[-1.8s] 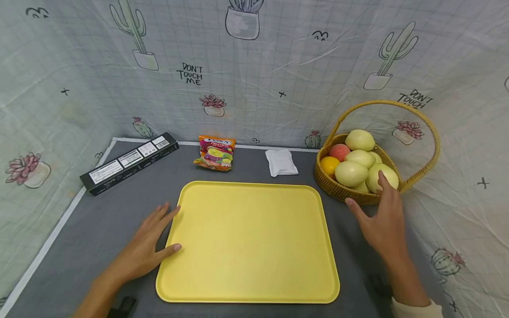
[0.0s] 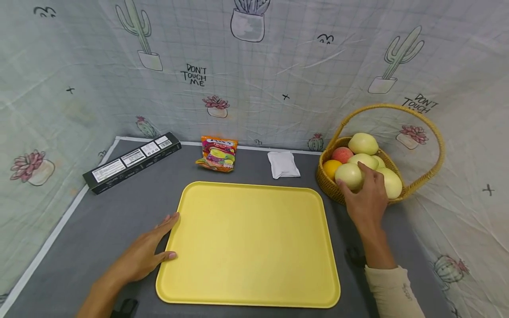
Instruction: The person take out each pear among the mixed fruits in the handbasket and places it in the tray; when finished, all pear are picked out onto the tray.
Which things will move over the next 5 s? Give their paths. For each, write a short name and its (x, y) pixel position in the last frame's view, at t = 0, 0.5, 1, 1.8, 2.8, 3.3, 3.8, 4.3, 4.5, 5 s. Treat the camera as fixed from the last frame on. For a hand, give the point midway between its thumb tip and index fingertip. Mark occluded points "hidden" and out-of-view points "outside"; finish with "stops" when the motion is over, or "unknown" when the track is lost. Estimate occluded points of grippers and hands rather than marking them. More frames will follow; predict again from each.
pale green pear: (349, 177) (331, 181) (312, 194) (306, 199) stops
pale green pear: (388, 184) (388, 184) (388, 184) (388, 184) (388, 184) (384, 184) (383, 183) (380, 181) (373, 181) (340, 184)
right hand: (348, 172) (330, 178) (308, 192) (302, 197) (339, 188) (376, 180) (383, 178) (378, 177) (371, 176) (336, 180)

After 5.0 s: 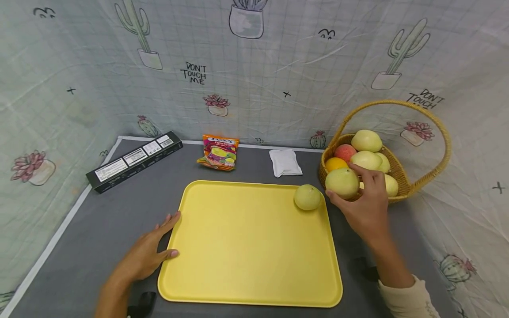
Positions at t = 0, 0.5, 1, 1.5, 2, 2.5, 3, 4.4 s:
pale green pear: (342, 183) (304, 188) (281, 193) (271, 196) stops
right hand: (338, 178) (299, 188) (275, 194) (265, 197) (267, 196) (275, 191) (315, 170) (364, 157)

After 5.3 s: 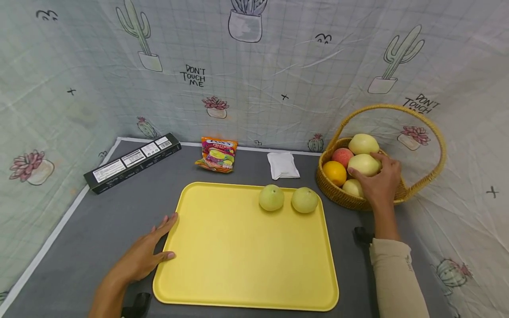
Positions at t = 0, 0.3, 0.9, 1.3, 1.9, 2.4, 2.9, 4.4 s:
pale green pear: (363, 165) (360, 165) (343, 161) (321, 164) (286, 172) (259, 178) (243, 191) (239, 199)
right hand: (361, 161) (356, 161) (339, 158) (315, 163) (279, 173) (250, 180) (234, 193) (235, 198)

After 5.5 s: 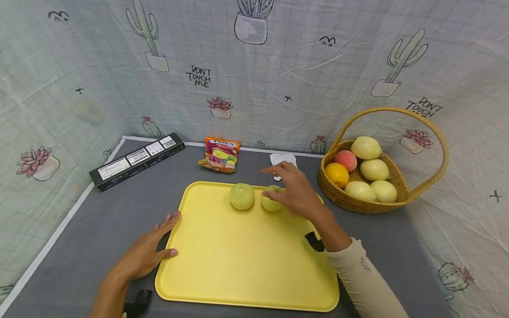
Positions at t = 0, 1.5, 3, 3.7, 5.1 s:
pale yellow-green pear: (360, 192) (358, 190) (359, 187) (362, 179) (315, 224)
right hand: (261, 184) (361, 185) (357, 182) (360, 172) (312, 220)

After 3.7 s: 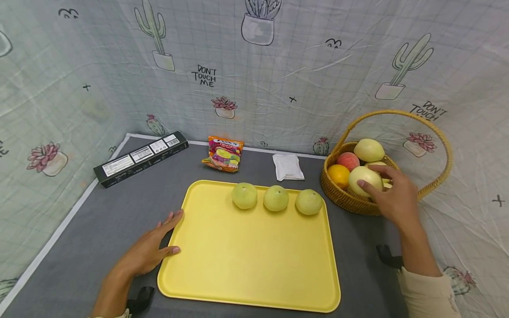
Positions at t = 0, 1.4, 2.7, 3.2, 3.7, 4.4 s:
pale yellow-green pear: (365, 181) (319, 225) (312, 236) stops
right hand: (364, 174) (315, 220) (310, 234) (323, 214) (345, 182) (360, 155)

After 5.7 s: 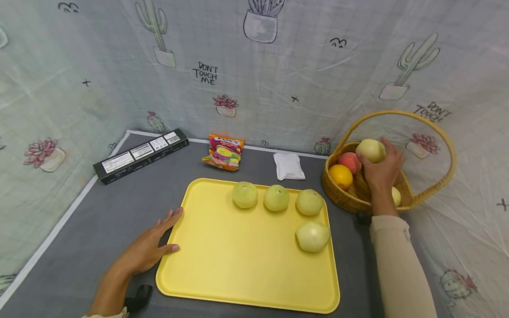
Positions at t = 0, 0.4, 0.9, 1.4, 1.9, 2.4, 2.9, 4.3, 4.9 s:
pale yellow-green pear: (371, 150) (370, 150) (370, 150) (371, 151) (374, 150) (371, 145) (368, 146) (294, 193) (275, 219)
right hand: (371, 144) (373, 147) (373, 148) (374, 147) (375, 146) (372, 142) (369, 145) (294, 198) (272, 224)

